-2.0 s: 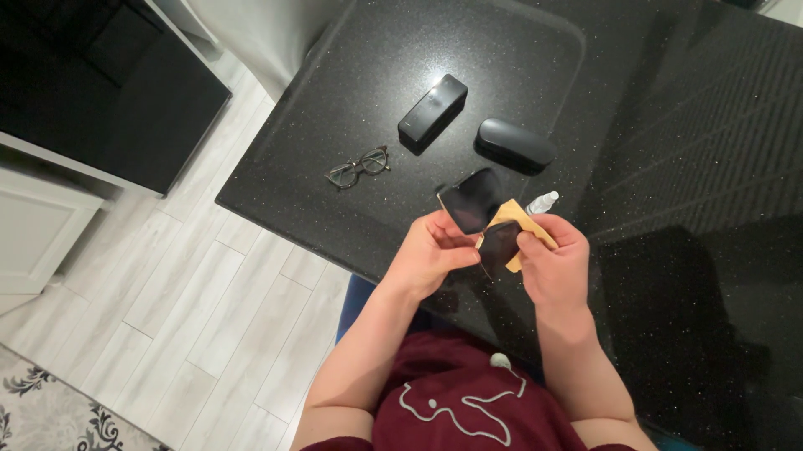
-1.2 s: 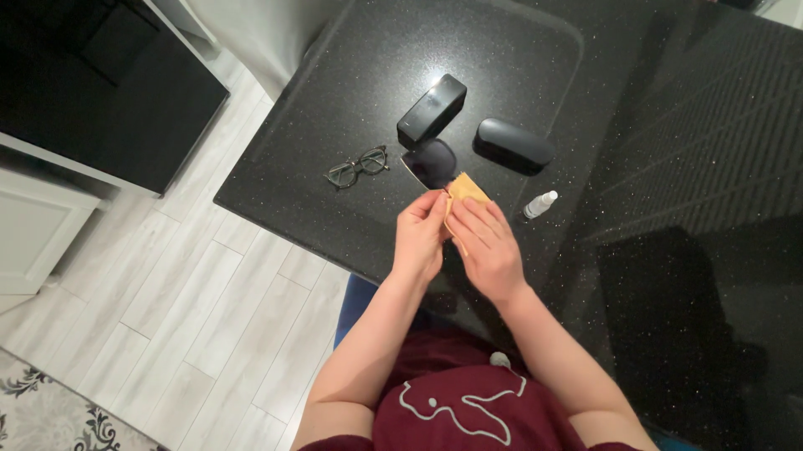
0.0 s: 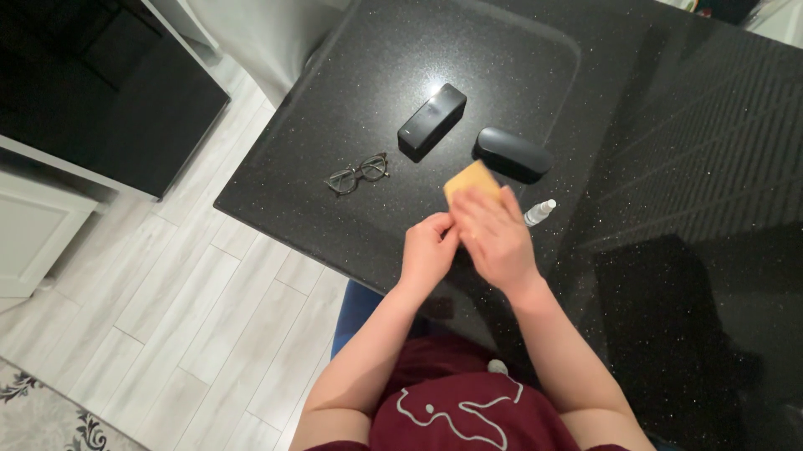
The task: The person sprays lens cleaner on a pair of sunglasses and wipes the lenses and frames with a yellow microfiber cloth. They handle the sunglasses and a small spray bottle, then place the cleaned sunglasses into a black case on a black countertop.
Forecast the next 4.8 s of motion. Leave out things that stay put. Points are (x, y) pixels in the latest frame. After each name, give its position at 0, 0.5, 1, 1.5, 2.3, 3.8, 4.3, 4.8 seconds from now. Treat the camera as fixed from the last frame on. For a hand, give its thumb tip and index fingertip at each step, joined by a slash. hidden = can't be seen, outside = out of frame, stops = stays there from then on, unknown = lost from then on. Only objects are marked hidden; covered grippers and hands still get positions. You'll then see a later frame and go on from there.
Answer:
dark sunglasses: (469, 223) (482, 225) (483, 226) (481, 228) (487, 230) (498, 223) (496, 223) (490, 233)
yellow microfiber cloth: (470, 187) (506, 199) (468, 201) (462, 204) (495, 195) (480, 206) (513, 219) (498, 178)
left hand: (460, 227)/(465, 228) (474, 229)/(473, 230) (475, 229)/(475, 234) (471, 231)/(472, 237) (478, 233)/(477, 238) (488, 225)/(489, 228) stops
right hand: (458, 234)/(451, 206) (510, 196)/(500, 175) (511, 205)/(501, 186) (516, 203)/(496, 183) (536, 206)/(519, 183) (525, 213)/(517, 189) (529, 214)/(526, 195) (486, 239)/(493, 192)

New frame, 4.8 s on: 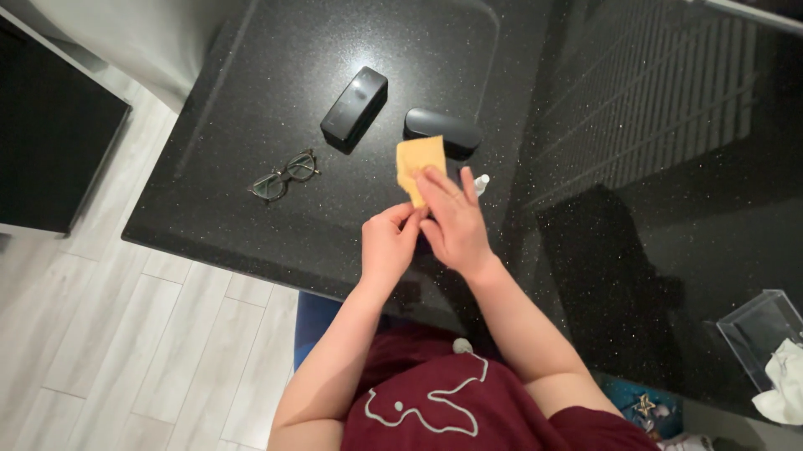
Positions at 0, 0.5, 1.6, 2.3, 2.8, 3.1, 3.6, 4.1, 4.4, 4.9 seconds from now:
dark sunglasses: (425, 219) (437, 208) (436, 210) (439, 207) (447, 198) (441, 182) (444, 184) (420, 170) stops
yellow microfiber cloth: (420, 164) (449, 159) (437, 164) (447, 157) (474, 159) (461, 196) (467, 231) (465, 201) (449, 182) (462, 198)
left hand: (419, 216)/(425, 212) (428, 214)/(429, 207) (429, 214)/(431, 209) (437, 204)/(434, 196) (439, 204)/(441, 200) (436, 185)/(443, 182) (438, 188)/(443, 184) (413, 172)/(422, 175) (415, 181)/(421, 185) (407, 179)/(414, 184)
right hand: (417, 228)/(418, 178) (444, 228)/(440, 177) (451, 180)/(444, 169) (447, 180)/(441, 175) (498, 164)/(494, 160) (456, 215)/(453, 185) (452, 211)/(455, 208) (468, 213)/(470, 214) (439, 208)/(437, 207) (440, 215)/(462, 198)

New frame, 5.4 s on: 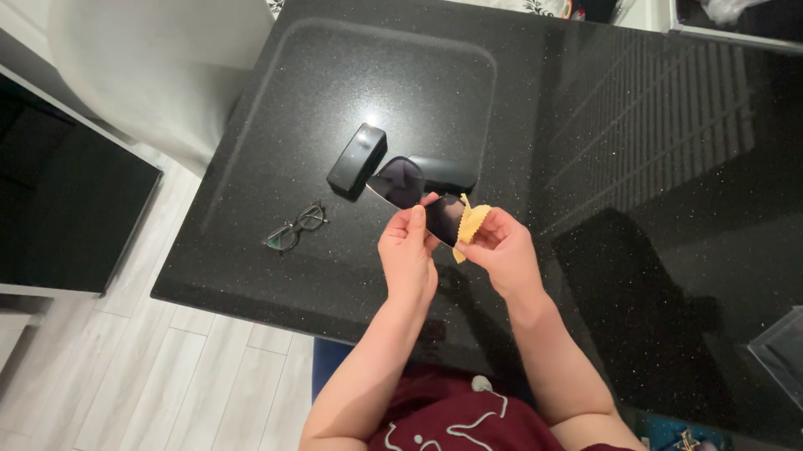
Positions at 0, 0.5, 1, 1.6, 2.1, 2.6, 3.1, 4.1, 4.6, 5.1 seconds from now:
dark sunglasses: (425, 200) (429, 202) (436, 203) (435, 201) (426, 201) (427, 203) (445, 199) (495, 184) (484, 184) (484, 187)
yellow microfiber cloth: (469, 225) (474, 226) (481, 226) (479, 227) (493, 213) (494, 222) (502, 228) (492, 254) (530, 242) (476, 253)
left hand: (416, 208)/(423, 212) (424, 211)/(429, 213) (432, 210)/(437, 213) (429, 210)/(437, 209) (421, 209)/(428, 208) (424, 209)/(430, 213) (439, 219)/(444, 205) (473, 253)/(470, 234) (470, 254)/(461, 243) (467, 254)/(462, 243)
right hand: (450, 248)/(467, 223) (449, 247)/(470, 221) (455, 246)/(478, 223) (462, 242)/(478, 222) (501, 221)/(507, 211) (488, 233)/(503, 221) (484, 236)/(496, 210) (484, 251)/(504, 229) (517, 241)/(543, 229) (488, 238)/(469, 225)

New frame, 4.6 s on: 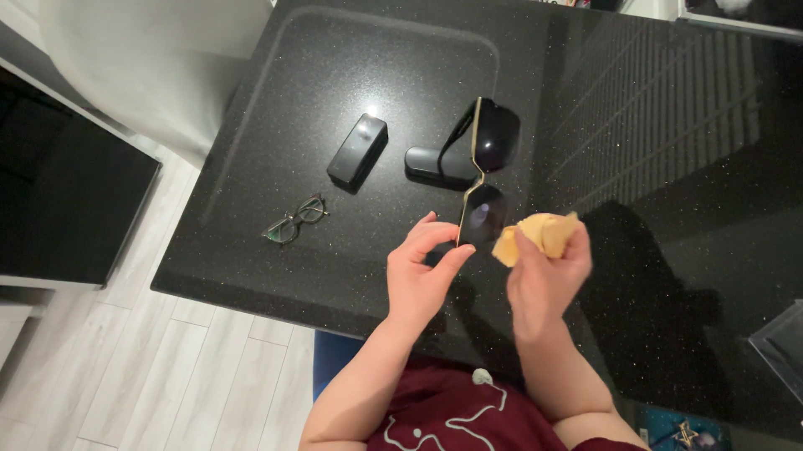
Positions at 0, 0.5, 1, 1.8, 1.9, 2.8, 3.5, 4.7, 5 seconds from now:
dark sunglasses: (487, 177) (487, 180) (510, 192) (482, 196) (484, 196) (481, 204) (452, 214) (409, 207) (410, 206)
yellow microfiber cloth: (533, 236) (478, 246) (526, 230) (500, 188) (503, 192) (500, 209) (474, 214) (468, 236) (428, 241)
left hand: (473, 247)/(463, 236) (469, 248)/(464, 237) (469, 260)/(471, 244) (463, 253)/(460, 246) (462, 253)/(461, 243) (472, 268)/(462, 221) (434, 213)/(453, 208) (386, 208)/(406, 192) (390, 209)/(407, 190)
right hand: (520, 234)/(546, 222) (490, 232)/(472, 218) (528, 221)/(534, 217) (499, 198)/(512, 184) (503, 197)/(515, 190) (493, 225)/(495, 219) (477, 229)/(472, 225) (456, 248)/(458, 255) (427, 268)/(428, 270)

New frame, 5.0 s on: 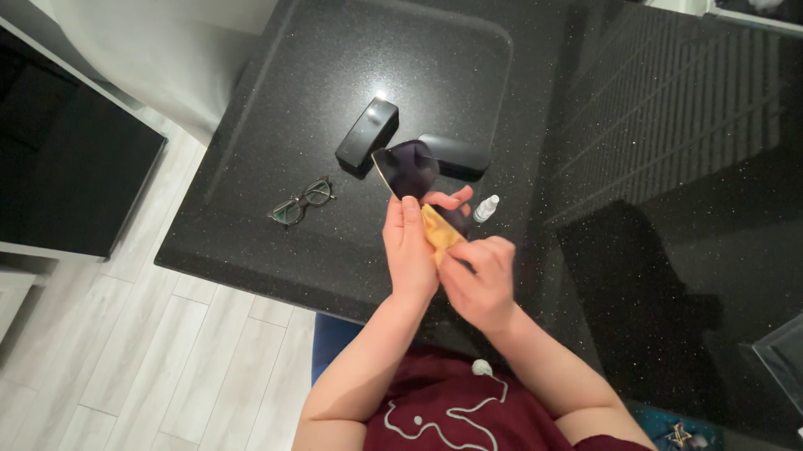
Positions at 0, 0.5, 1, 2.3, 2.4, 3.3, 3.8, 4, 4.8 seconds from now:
dark sunglasses: (424, 197) (454, 215) (454, 220) (472, 232) (476, 235) (465, 211) (475, 215) (480, 211) (452, 196)
yellow microfiber cloth: (440, 233) (511, 177) (462, 180) (486, 239) (484, 239) (468, 233) (475, 241) (480, 241) (455, 220)
left hand: (403, 198)/(421, 180) (440, 212)/(453, 199) (452, 225)/(460, 211) (460, 238)/(464, 199) (462, 240)/(466, 201) (451, 232)/(452, 218) (447, 240)/(445, 226) stops
right hand: (438, 260)/(439, 262) (499, 204)/(492, 206) (465, 196)/(468, 183) (485, 220)/(477, 231) (485, 217)/(480, 229) (455, 243)/(467, 240) (480, 261)/(478, 249) (502, 250)/(502, 247) (461, 223)/(478, 194)

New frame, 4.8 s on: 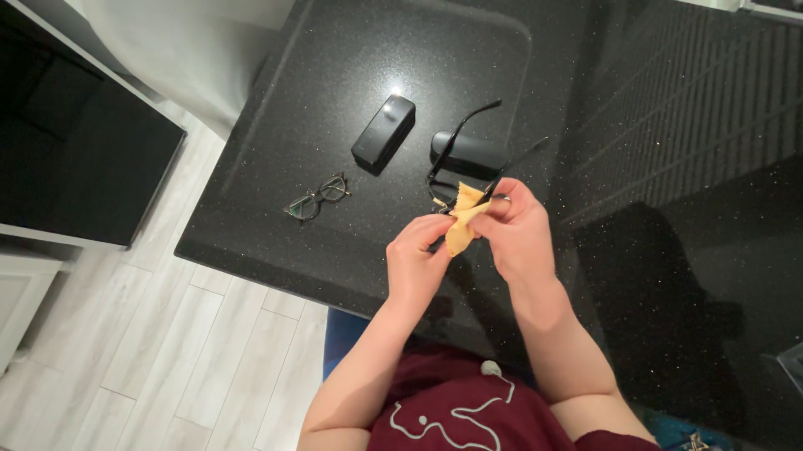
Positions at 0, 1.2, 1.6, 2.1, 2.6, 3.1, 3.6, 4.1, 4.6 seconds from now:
dark sunglasses: (462, 194) (450, 227) (451, 196) (441, 205) (441, 241) (467, 260) (436, 225) (418, 226) (408, 213)
yellow microfiber cloth: (464, 218) (515, 211) (464, 230) (457, 239) (479, 222) (519, 151) (462, 207) (425, 215) (417, 230)
left hand: (458, 234)/(458, 227) (381, 223)/(393, 224) (422, 227)/(411, 196) (450, 238)/(449, 241) (476, 276)/(471, 269) (470, 294)/(472, 285) (421, 218)/(425, 199) (379, 200)/(435, 182) (378, 194)/(426, 185)
right hand: (470, 221)/(488, 192) (515, 199)/(504, 187) (469, 229)/(474, 209) (466, 233)/(473, 204) (482, 212)/(492, 188) (536, 139)/(537, 130) (442, 233)/(461, 202) (433, 217)/(432, 214) (406, 252)/(398, 246)

